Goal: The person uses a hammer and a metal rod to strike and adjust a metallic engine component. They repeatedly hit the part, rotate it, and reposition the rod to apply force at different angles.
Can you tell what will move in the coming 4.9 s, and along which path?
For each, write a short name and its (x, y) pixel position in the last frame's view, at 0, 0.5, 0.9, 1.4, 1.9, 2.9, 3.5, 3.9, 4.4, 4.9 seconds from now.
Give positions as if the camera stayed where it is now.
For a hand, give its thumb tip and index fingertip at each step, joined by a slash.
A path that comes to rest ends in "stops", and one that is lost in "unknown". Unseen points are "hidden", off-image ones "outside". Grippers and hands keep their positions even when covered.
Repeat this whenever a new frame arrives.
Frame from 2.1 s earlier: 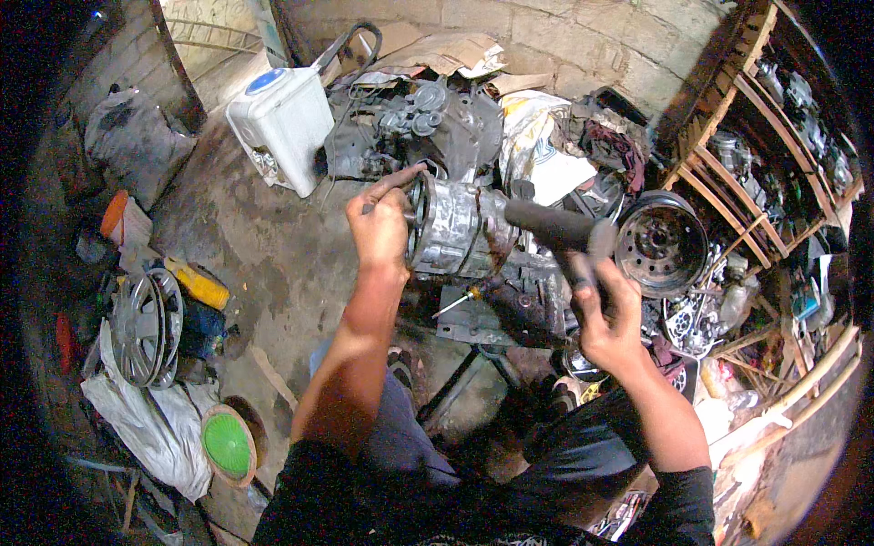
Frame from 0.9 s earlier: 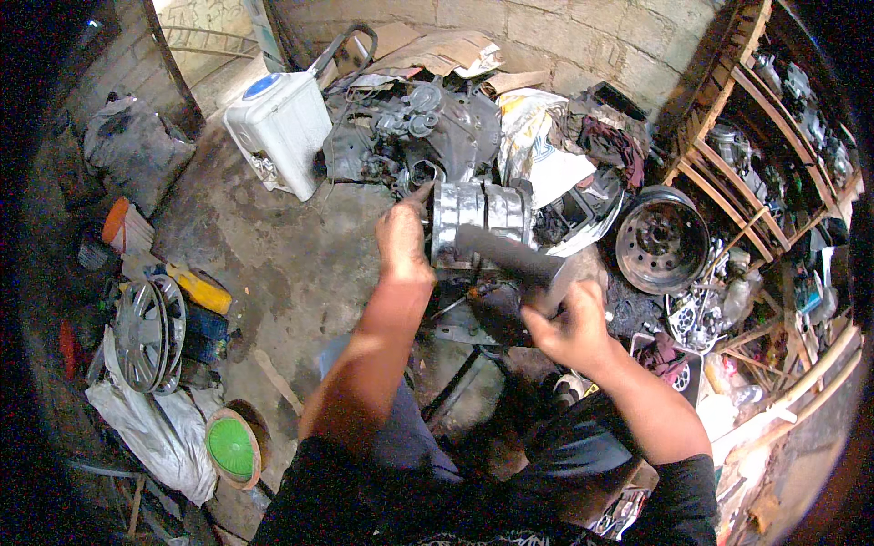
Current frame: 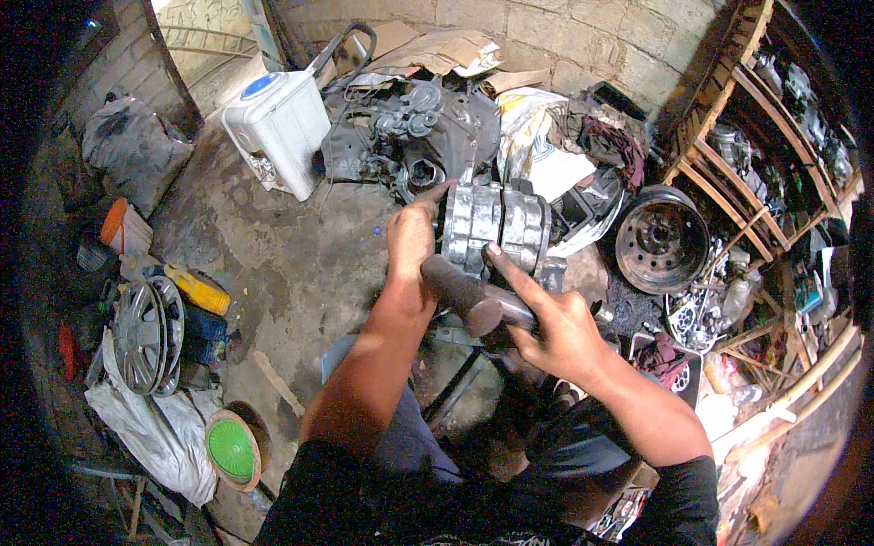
silver metal compressor housing: (497, 233) (499, 234) (495, 235) (491, 233) (485, 231) (492, 231) (524, 250) (542, 262) (541, 241) (520, 242)
metal-handled hammer: (481, 300) (491, 307) (496, 316) (485, 320) (481, 331) (613, 253) (618, 232) (594, 265) (617, 233) (595, 237)
left hand: (436, 206)/(457, 187) (433, 211)/(453, 186) (430, 207)/(447, 177) (428, 207)/(442, 177) (421, 206)/(437, 176) (423, 201)/(443, 167) (460, 220)/(489, 177) (479, 229)/(509, 191) (491, 189)/(523, 173) (475, 191)/(512, 194)
right hand: (520, 330)/(502, 248) (534, 329)/(514, 247) (527, 333)/(513, 250) (530, 334)/(505, 258) (524, 338)/(502, 257) (566, 263)/(578, 250) (600, 245)/(581, 249) (592, 249)/(560, 270) (573, 267)/(577, 253) (537, 296)/(578, 230)

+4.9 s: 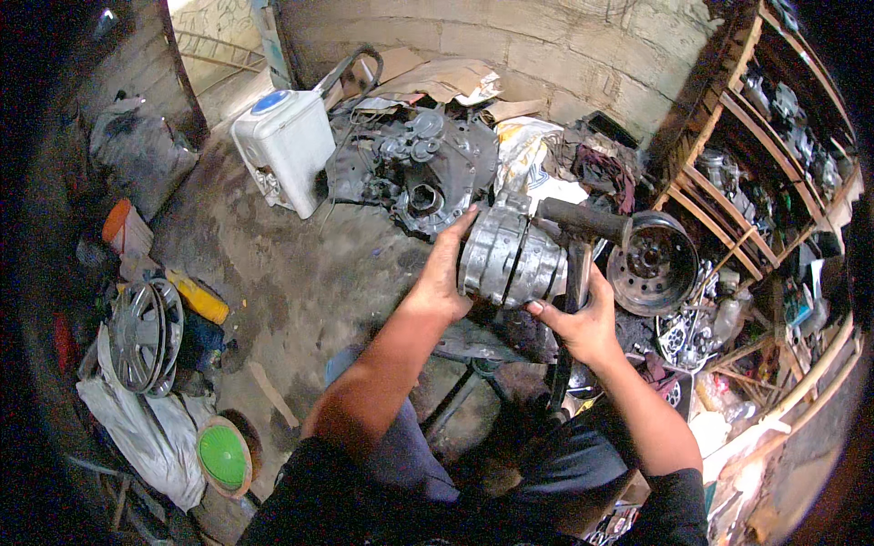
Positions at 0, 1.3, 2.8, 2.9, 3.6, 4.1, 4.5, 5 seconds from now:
silver metal compressor housing: (511, 259) (518, 259) (500, 243) (499, 243) (492, 247) stops
metal-handled hammer: (579, 254) (623, 248) (579, 260) (580, 261) (571, 266) (561, 254) (559, 243) (582, 237)
left hand: (471, 212)/(505, 216) (459, 234)/(483, 189) (450, 232)/(461, 185) (451, 232)/(461, 187) (448, 233)/(459, 193) (442, 231)/(453, 201) stops
right hand: (526, 308)/(565, 249) (566, 280)/(587, 243) (588, 291)/(595, 243) (590, 292)/(594, 246) (577, 289)/(580, 241) (584, 281)/(583, 236) (580, 278)/(581, 249) (589, 268)/(595, 221)

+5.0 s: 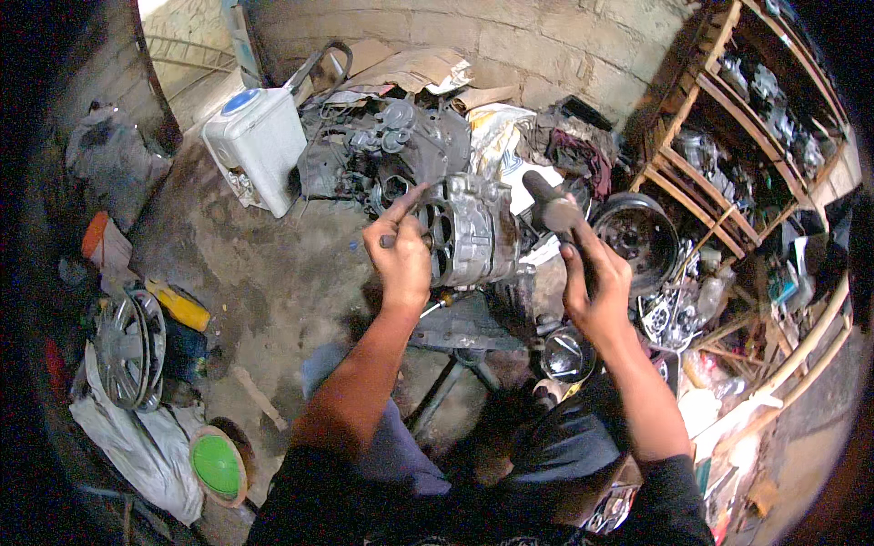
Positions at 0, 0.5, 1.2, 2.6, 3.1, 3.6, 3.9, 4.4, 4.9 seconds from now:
metal-handled hammer: (559, 221) (580, 256) (575, 231) (585, 224) (571, 244) (538, 237) (569, 271) (558, 213) (591, 207)
right hand: (567, 253)/(571, 204) (571, 267)/(580, 219) (573, 263)/(582, 212) (591, 255)/(601, 207) (576, 277)/(581, 220) (561, 268)/(562, 217) (568, 273)/(578, 226) (570, 254)/(574, 203) (593, 238)/(603, 202)

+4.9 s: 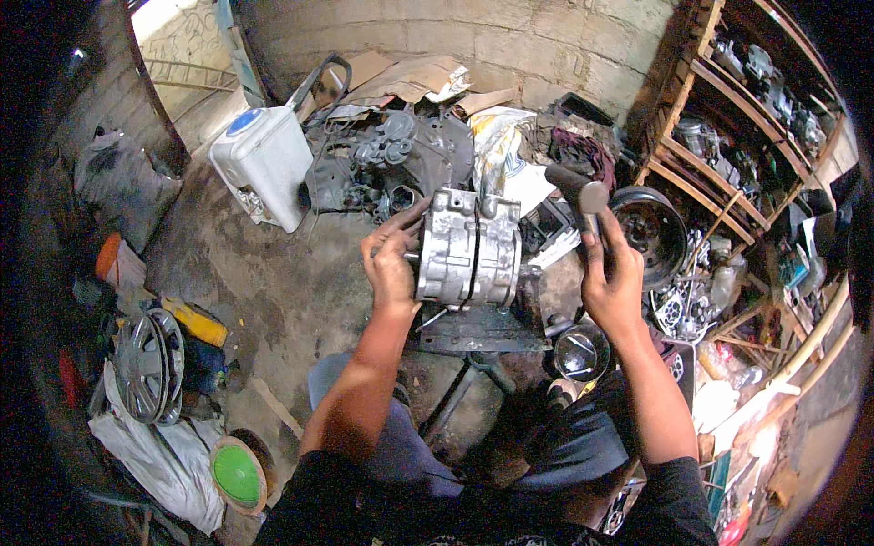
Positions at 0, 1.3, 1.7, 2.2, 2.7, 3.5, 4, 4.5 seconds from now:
silver metal compressor housing: (468, 253) (487, 259) (473, 257) (465, 249) (477, 256) (487, 264) (499, 281) (487, 273)
metal-handled hammer: (584, 205) (557, 252) (551, 260) (584, 235) (563, 238) (605, 347) (644, 377) (612, 293)
left hand: (409, 240)/(421, 204) (433, 194)/(483, 198) (407, 217)/(428, 195) (399, 242)/(411, 192) (417, 211)/(438, 191) (435, 202)/(454, 205) (445, 213)/(473, 214) (450, 211)/(461, 214)
right hand: (588, 236)/(597, 199) (523, 308)/(538, 227) (526, 301)/(534, 241) (544, 266)/(554, 263) (524, 263)/(548, 289) (632, 278)/(632, 280) (640, 335)/(637, 335) (612, 367)/(594, 382)

